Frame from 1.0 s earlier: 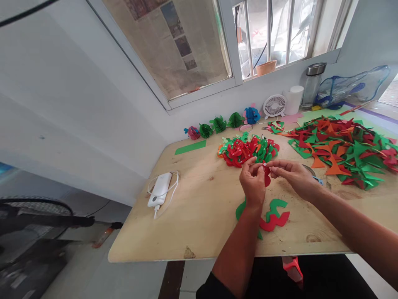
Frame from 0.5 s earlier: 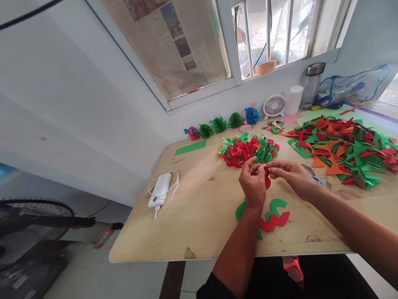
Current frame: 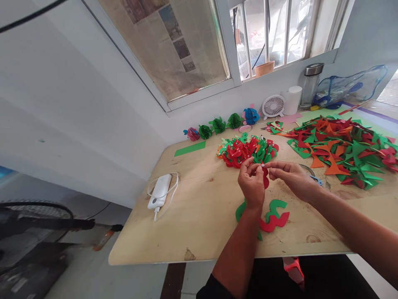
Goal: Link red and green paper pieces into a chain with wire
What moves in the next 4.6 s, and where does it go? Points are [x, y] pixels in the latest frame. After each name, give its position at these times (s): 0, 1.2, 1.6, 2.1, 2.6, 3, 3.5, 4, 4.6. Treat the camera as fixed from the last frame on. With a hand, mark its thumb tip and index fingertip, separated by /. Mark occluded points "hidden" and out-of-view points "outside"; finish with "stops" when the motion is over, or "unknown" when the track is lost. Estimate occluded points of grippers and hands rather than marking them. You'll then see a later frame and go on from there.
left hand: [260, 167]/[253, 158] [257, 167]/[251, 159] [257, 168]/[252, 160] [258, 169]/[253, 160] [259, 169]/[254, 161] [260, 167]/[255, 162] [266, 168]/[263, 161] [271, 167]/[270, 171] [260, 166]/[259, 166]
right hand: [268, 170]/[264, 168] [269, 171]/[262, 169] [268, 171]/[261, 170] [270, 171]/[262, 171] [270, 171]/[264, 173] [271, 166]/[268, 166] [272, 165]/[274, 169] [277, 159]/[274, 162] [273, 164]/[272, 165]

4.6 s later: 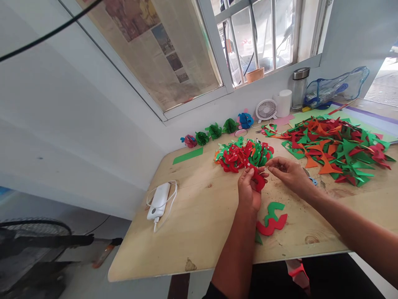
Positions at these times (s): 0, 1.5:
right hand: [267, 167]/[267, 167] [263, 174]/[266, 177]

